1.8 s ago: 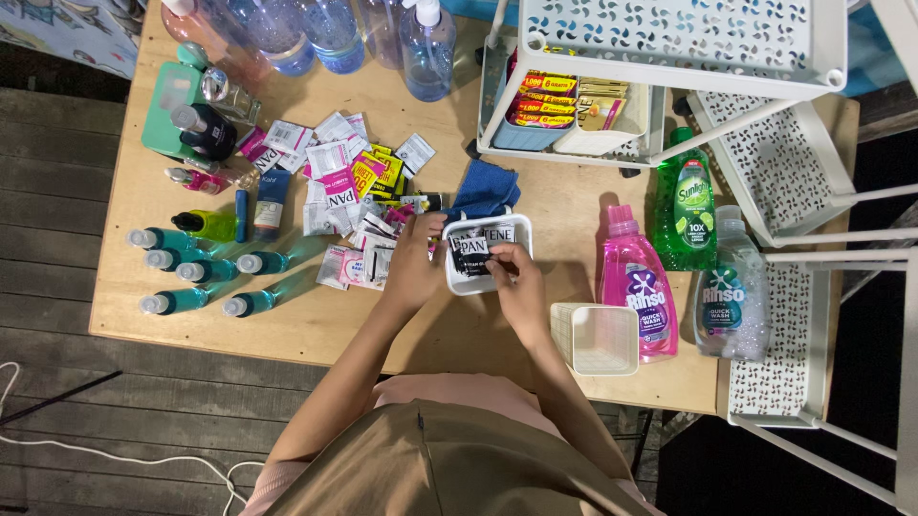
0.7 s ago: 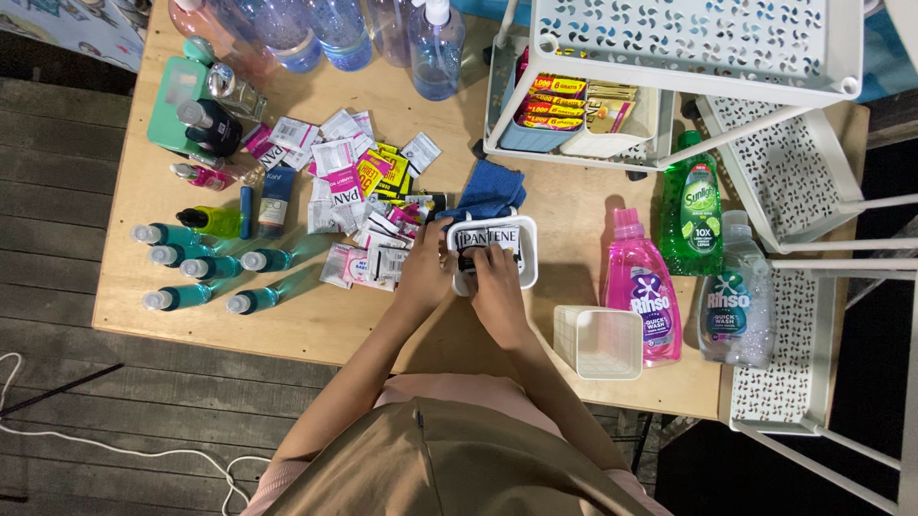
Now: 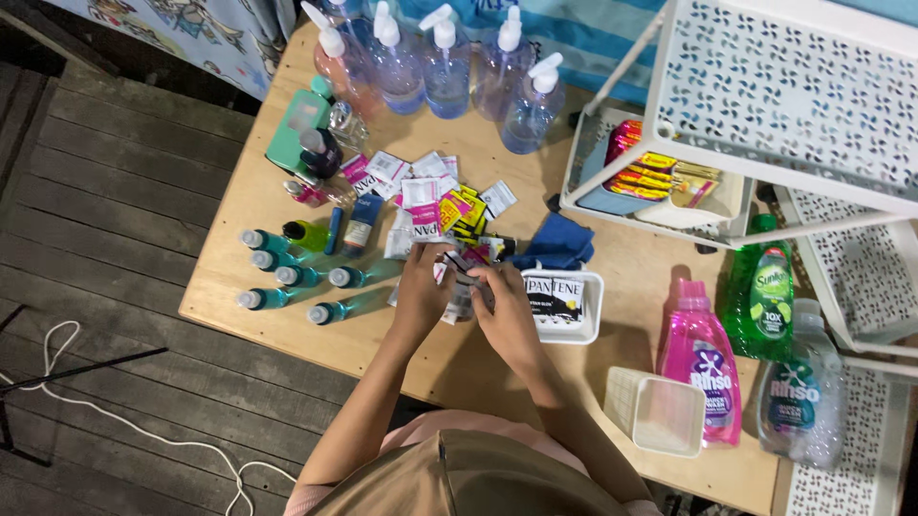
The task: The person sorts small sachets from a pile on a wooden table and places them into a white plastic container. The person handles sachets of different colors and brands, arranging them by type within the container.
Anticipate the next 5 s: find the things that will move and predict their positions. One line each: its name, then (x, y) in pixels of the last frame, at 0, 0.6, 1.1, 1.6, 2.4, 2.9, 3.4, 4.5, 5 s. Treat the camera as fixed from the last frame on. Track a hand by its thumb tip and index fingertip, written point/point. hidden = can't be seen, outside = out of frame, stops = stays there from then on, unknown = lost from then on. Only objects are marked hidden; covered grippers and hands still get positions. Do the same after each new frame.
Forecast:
black and white TENE sachet: hidden hidden (489, 250) (488, 227) (467, 233) (488, 235) (515, 237) (532, 301) (549, 301)
black and white PAN sachet: hidden hidden hidden hidden hidden hidden hidden (524, 281) (544, 292)
yellow and black promo sachet: hidden hidden hidden hidden hidden (484, 230) (490, 227) (506, 278) (517, 284)
left hand: (451, 271)/(449, 246) (461, 247)/(460, 229) (465, 258)/(468, 255) (460, 243)/(458, 203) (460, 242)/(447, 194) (448, 240)/(441, 194) (446, 224)/(460, 213) (519, 285)/(522, 274) (527, 300)/(531, 284)
right hand: (474, 292)/(474, 273) (505, 253)/(495, 220) (510, 257)/(499, 228) (490, 230)/(500, 214) (484, 243)/(470, 191) (494, 245)/(484, 219) (500, 235)/(507, 217) (539, 304)/(551, 293) (541, 298)/(557, 293)

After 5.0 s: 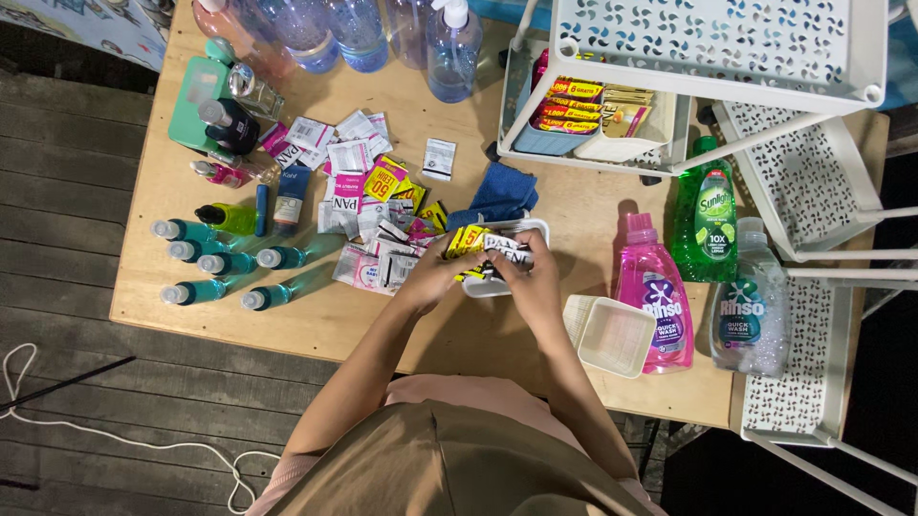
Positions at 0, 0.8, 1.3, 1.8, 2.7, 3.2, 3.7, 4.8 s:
black and white TENE sachet: (502, 255) (538, 269) hidden hidden (532, 279) hidden hidden (520, 292)
yellow and black promo sachet: (468, 242) (514, 243) (516, 252) (512, 245) (504, 241) (515, 246) stops
left hand: (481, 258)/(484, 240) (494, 256)/(496, 239) (482, 253)/(487, 231) (478, 253)/(475, 227) (493, 255)/(494, 232) (493, 269)/(491, 234) (507, 271)/(503, 230) (495, 249)/(508, 226)
right hand: (492, 253)/(508, 246) (520, 259)/(530, 228) (539, 261)/(537, 244) (521, 276)/(521, 249) (513, 266)/(527, 236) (529, 265)/(537, 238) (521, 279)/(522, 251) (504, 266)/(510, 258)

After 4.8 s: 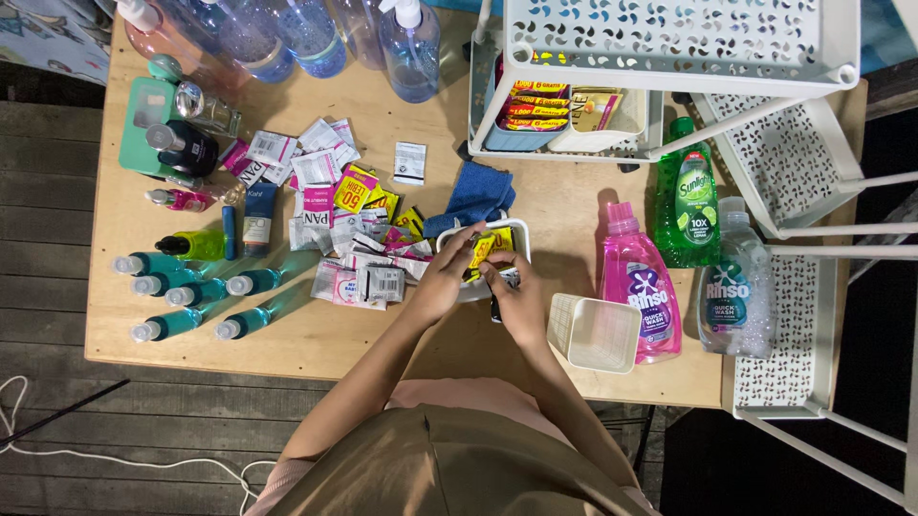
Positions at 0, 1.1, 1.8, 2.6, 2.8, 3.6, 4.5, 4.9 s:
black and white TENE sachet: (501, 292) hidden hidden (526, 284) hidden hidden (481, 275) (490, 257)
black and white PAN sachet: hidden hidden hidden hidden hidden hidden (471, 282) (432, 251)
left hand: (472, 250)/(483, 225) (489, 276)/(477, 251) (484, 270)/(482, 249) (483, 274)/(477, 230) (486, 275)/(472, 230) (470, 279)/(476, 234) (472, 269)/(477, 251) (429, 244)/(424, 231)
right hand: (482, 267)/(488, 258) (513, 258)/(521, 237) (497, 270)/(502, 241) (518, 262)/(525, 240) (511, 261)/(525, 241) (506, 277)/(518, 246) (482, 281)/(487, 250) (503, 260)/(504, 245)

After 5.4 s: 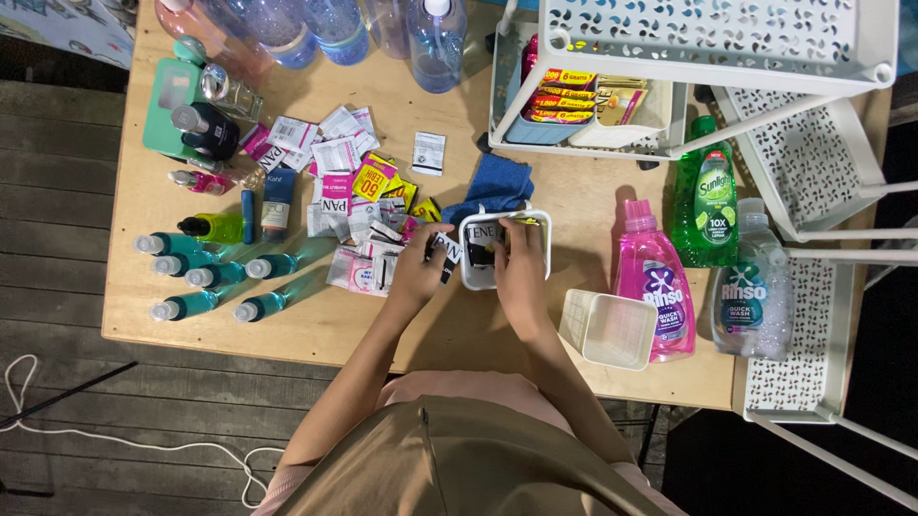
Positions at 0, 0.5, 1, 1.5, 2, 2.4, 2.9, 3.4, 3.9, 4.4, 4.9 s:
black and white PAN sachet: (445, 255) (462, 264) (469, 256) (476, 248) (481, 249) (480, 244) stops
left hand: (440, 248)/(446, 229) (457, 270)/(469, 246) (473, 278)/(466, 249) (461, 262)/(471, 218) (457, 268)/(467, 232) (462, 273)/(472, 240) (449, 268)/(450, 226) (383, 248)/(377, 213) (380, 226)/(377, 197) (377, 213)/(363, 179) (359, 206)/(338, 169)
right hand: (499, 244)/(504, 222) (488, 284)/(480, 249) (480, 284)/(487, 241) (492, 268)/(498, 237) (491, 263)/(492, 237) (490, 261)/(489, 240) (474, 260)/(466, 238) (414, 239)/(404, 209) (396, 211)/(399, 163) (394, 194)/(394, 162) (409, 187)/(411, 174)

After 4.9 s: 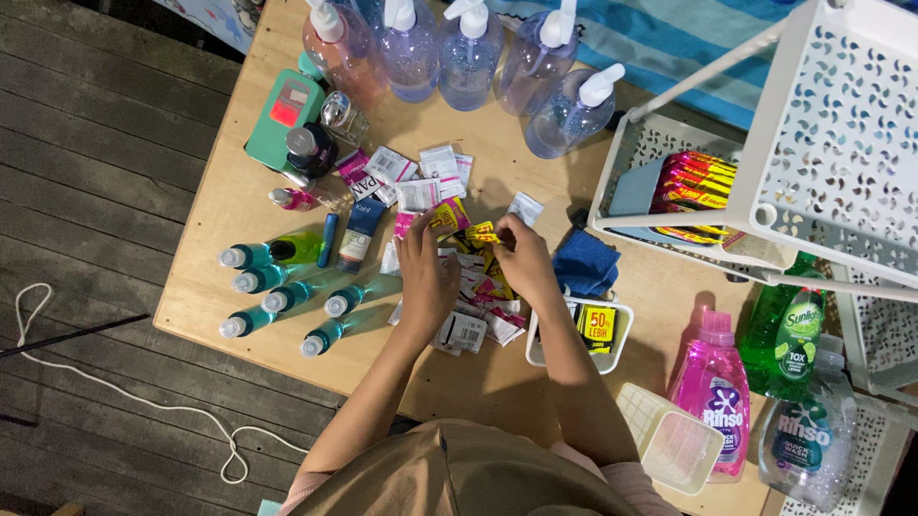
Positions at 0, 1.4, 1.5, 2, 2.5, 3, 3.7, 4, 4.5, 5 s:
black Pantene sachet with white back: (525, 211) (527, 223) (526, 224) (528, 231) (547, 288) (564, 346) (611, 348) (609, 351) (608, 341) (609, 342)
bunch of yellow promo sachets: (483, 235) (500, 251) (500, 251) (492, 246) (502, 270) (522, 320) (547, 356) (553, 362) (554, 354) (550, 345)
left hand: (447, 259)/(438, 221) (497, 268)/(488, 233) (497, 267)/(489, 227) (497, 262)/(494, 230) (509, 295)/(508, 262) (544, 346)/(539, 316) (551, 385)/(565, 324) (563, 391)/(568, 324) (563, 386)/(568, 317) (555, 377)/(563, 303)
right hand: (496, 244)/(501, 233) (530, 246)/(536, 211) (530, 244)/(531, 213) (539, 236)/(530, 224) (566, 309)/(549, 287) (563, 363)/(578, 336) (615, 354)/(630, 337) (608, 356)/(619, 338) (591, 367)/(597, 331) (581, 351)/(601, 336)

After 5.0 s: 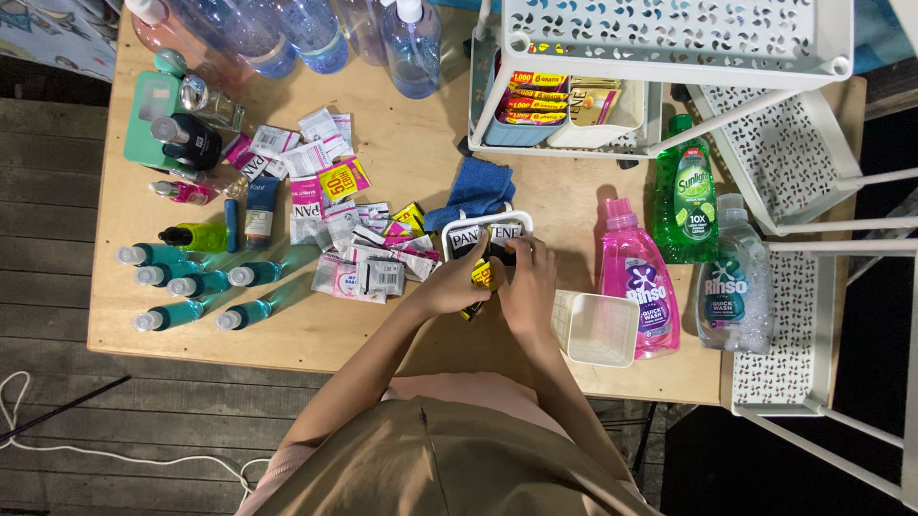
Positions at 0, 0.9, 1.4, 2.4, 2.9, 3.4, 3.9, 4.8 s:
yellow and black promo sachet: hidden hidden hidden hidden hidden (509, 237) (509, 244) (465, 235)
bunch of yellow promo sachets: (482, 275) (468, 250) (469, 254) (436, 245) (410, 246) stops
left hand: (484, 297)/(478, 230) (460, 258)/(467, 226) (468, 263)/(446, 213) (438, 263)/(422, 240) (403, 251)/(388, 220) (487, 265)/(485, 242) (507, 262)/(490, 228) (459, 238)/(458, 220)
right hand: (496, 263)/(509, 243) (486, 262)/(496, 235) (485, 272)/(498, 243) (456, 252)/(459, 232) (496, 262)/(511, 224) (505, 262)/(516, 234) (518, 266)/(533, 233) (512, 275)/(517, 242)

